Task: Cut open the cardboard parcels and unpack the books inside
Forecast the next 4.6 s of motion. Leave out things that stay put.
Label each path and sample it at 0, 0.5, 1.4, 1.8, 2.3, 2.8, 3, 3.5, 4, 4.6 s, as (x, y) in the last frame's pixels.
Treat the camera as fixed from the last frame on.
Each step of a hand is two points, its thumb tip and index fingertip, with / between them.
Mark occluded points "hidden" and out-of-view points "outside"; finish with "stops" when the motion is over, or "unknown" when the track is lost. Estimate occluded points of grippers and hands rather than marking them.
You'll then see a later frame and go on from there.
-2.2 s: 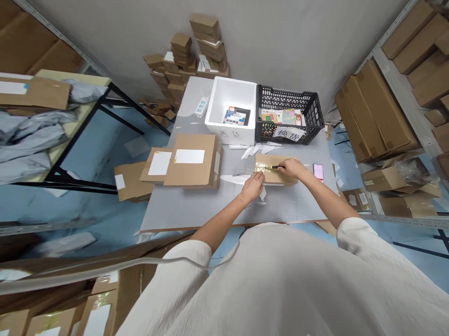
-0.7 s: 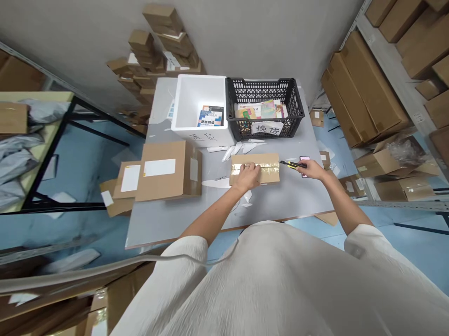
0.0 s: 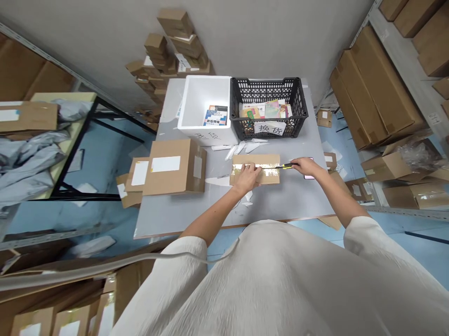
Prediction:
black and yellow utility knife: (289, 165) (295, 174) (290, 172) (290, 171) (299, 164) (286, 161) (272, 160) (263, 162) (273, 164) (269, 170)
left hand: (257, 185)/(261, 171) (258, 184)/(260, 169) (262, 168)/(270, 155) (264, 170)/(269, 156) (264, 170)/(269, 157) (261, 173)/(264, 161) (253, 183)/(253, 169) (245, 183)/(249, 176) (244, 177)/(247, 173) (249, 171)/(251, 164)
right hand: (290, 168)/(289, 167) (292, 174)/(296, 178) (293, 176)/(291, 171) (292, 176)/(290, 171) (296, 170)/(296, 165) (284, 166)/(285, 160) (272, 164)/(272, 159) (264, 166)/(265, 162) (273, 170)/(275, 166) (269, 175)/(271, 172)

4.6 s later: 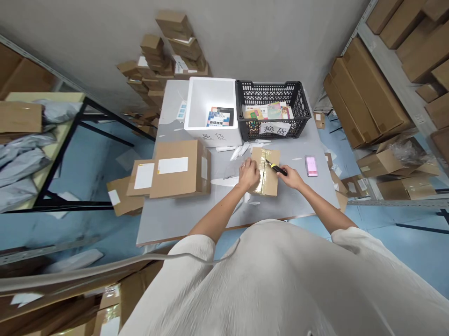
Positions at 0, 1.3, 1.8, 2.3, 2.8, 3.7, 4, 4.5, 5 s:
small taped cardboard box: (265, 172) (254, 169) stops
black and yellow utility knife: (276, 168) (279, 169) (291, 167) (288, 168) (287, 165) (288, 174) (290, 174) (288, 172) (286, 172)
left hand: (257, 170)/(258, 163) (254, 183)/(265, 165) (267, 179)/(272, 166) (267, 184)/(270, 169) (266, 183)/(271, 170) (267, 183)/(271, 169) (267, 182)/(271, 165) (264, 168)/(269, 155) (266, 166)/(267, 155)
right hand: (277, 173)/(278, 170) (278, 172)/(279, 172) (291, 166)/(292, 170) (290, 169)/(291, 171) (288, 165)/(288, 167) (289, 174)/(293, 180) (290, 173)/(292, 178) (290, 175)/(287, 172) (288, 177)/(285, 171)

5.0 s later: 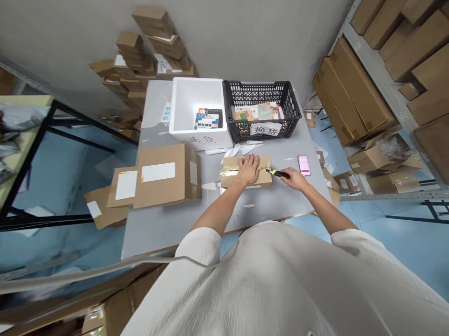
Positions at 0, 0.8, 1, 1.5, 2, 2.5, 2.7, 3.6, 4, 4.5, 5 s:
black and yellow utility knife: (279, 174) (279, 171) (281, 168) (288, 172) (284, 174) (290, 180) (291, 180) (286, 195) stops
left hand: (259, 168)/(259, 157) (259, 168)/(259, 158) (260, 168)/(258, 158) (255, 171)/(254, 160) (239, 182)/(233, 169) (239, 186)/(232, 173) (240, 186)/(232, 174) (243, 184)/(229, 169) (242, 183)/(233, 175) (243, 185)/(239, 176) (245, 187)/(238, 174)
right hand: (281, 178)/(278, 172) (282, 175)/(281, 169) (284, 173)/(283, 168) (288, 175)/(289, 170) (283, 177)/(285, 175) (288, 184)/(291, 184) (289, 187)/(292, 185) (270, 172)/(268, 162) (270, 165)/(267, 165) (269, 150)/(267, 150) (264, 159)/(262, 153)

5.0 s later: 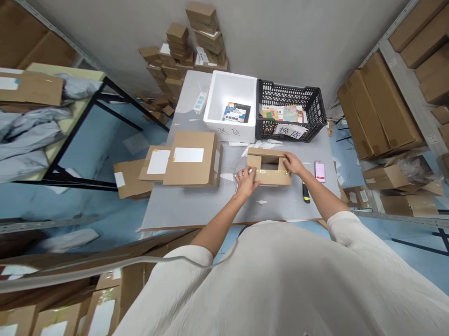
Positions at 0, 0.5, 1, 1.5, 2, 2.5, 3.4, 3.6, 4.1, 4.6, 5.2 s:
left hand: (262, 182)/(257, 169) (252, 180)/(254, 178) (254, 194)/(268, 181) (249, 193)/(245, 169) (253, 189)/(257, 159) (252, 186)/(258, 156) (253, 187)/(257, 157) stops
right hand: (284, 159)/(282, 153) (283, 159)/(282, 155) (277, 168)/(283, 156) (275, 170)/(283, 155) (281, 169)/(285, 155) (304, 172)/(304, 164) (268, 179)/(265, 179) (266, 183)/(260, 182) (262, 183)/(252, 182) (259, 184)/(250, 182) (256, 185)/(251, 184)

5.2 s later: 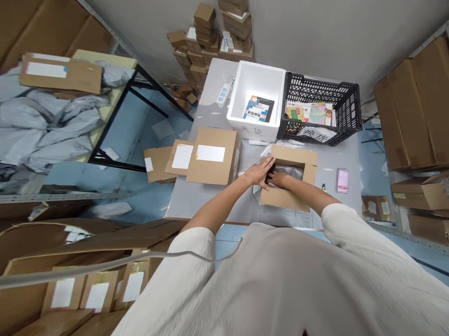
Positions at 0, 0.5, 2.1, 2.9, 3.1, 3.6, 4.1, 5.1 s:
small taped cardboard box: (289, 178) (289, 178) (290, 180) (290, 185) (290, 189) (295, 183) (296, 184) (288, 180)
dark book in white wrapping: (288, 175) (287, 176) (282, 181) (290, 183) (291, 185) (296, 183) (295, 185) (286, 185)
left hand: (269, 192)/(275, 157) (270, 191)/(274, 157) (271, 192)/(275, 157) (273, 191)/(278, 159) (273, 194)/(281, 166) (279, 177)/(289, 162) (277, 175)/(289, 156) (269, 174)/(276, 151)
right hand: (273, 186)/(267, 184) (278, 183)/(268, 181) (275, 180)/(271, 182) (285, 183)/(286, 186) (284, 187)/(284, 188) (286, 184)/(284, 187) (284, 187)/(282, 190) (281, 190)/(282, 191)

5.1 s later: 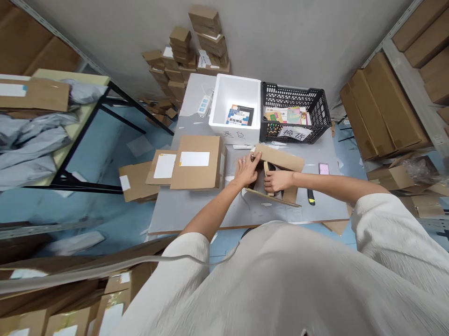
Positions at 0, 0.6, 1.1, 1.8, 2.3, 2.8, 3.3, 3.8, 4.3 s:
small taped cardboard box: (274, 177) (271, 179) (270, 180) (264, 178) (260, 174) (259, 174) (258, 176) (259, 174) (261, 173)
dark book in white wrapping: (271, 178) (271, 175) (264, 173) (277, 132) (308, 151) (323, 167) (298, 174) (299, 176) (300, 178)
left hand: (255, 174)/(259, 151) (260, 200)/(258, 179) (260, 195)/(256, 173) (257, 192)/(249, 184) (254, 190)/(246, 176) (253, 190)/(246, 174) (253, 191)/(246, 175) (254, 190)/(246, 174) (238, 180)/(223, 168)
right hand: (268, 187)/(269, 188) (268, 178)/(270, 181) (264, 175)/(261, 178) (303, 132)/(302, 127) (331, 159)/(334, 164) (339, 172)/(342, 176) (307, 180)/(309, 186) unknown

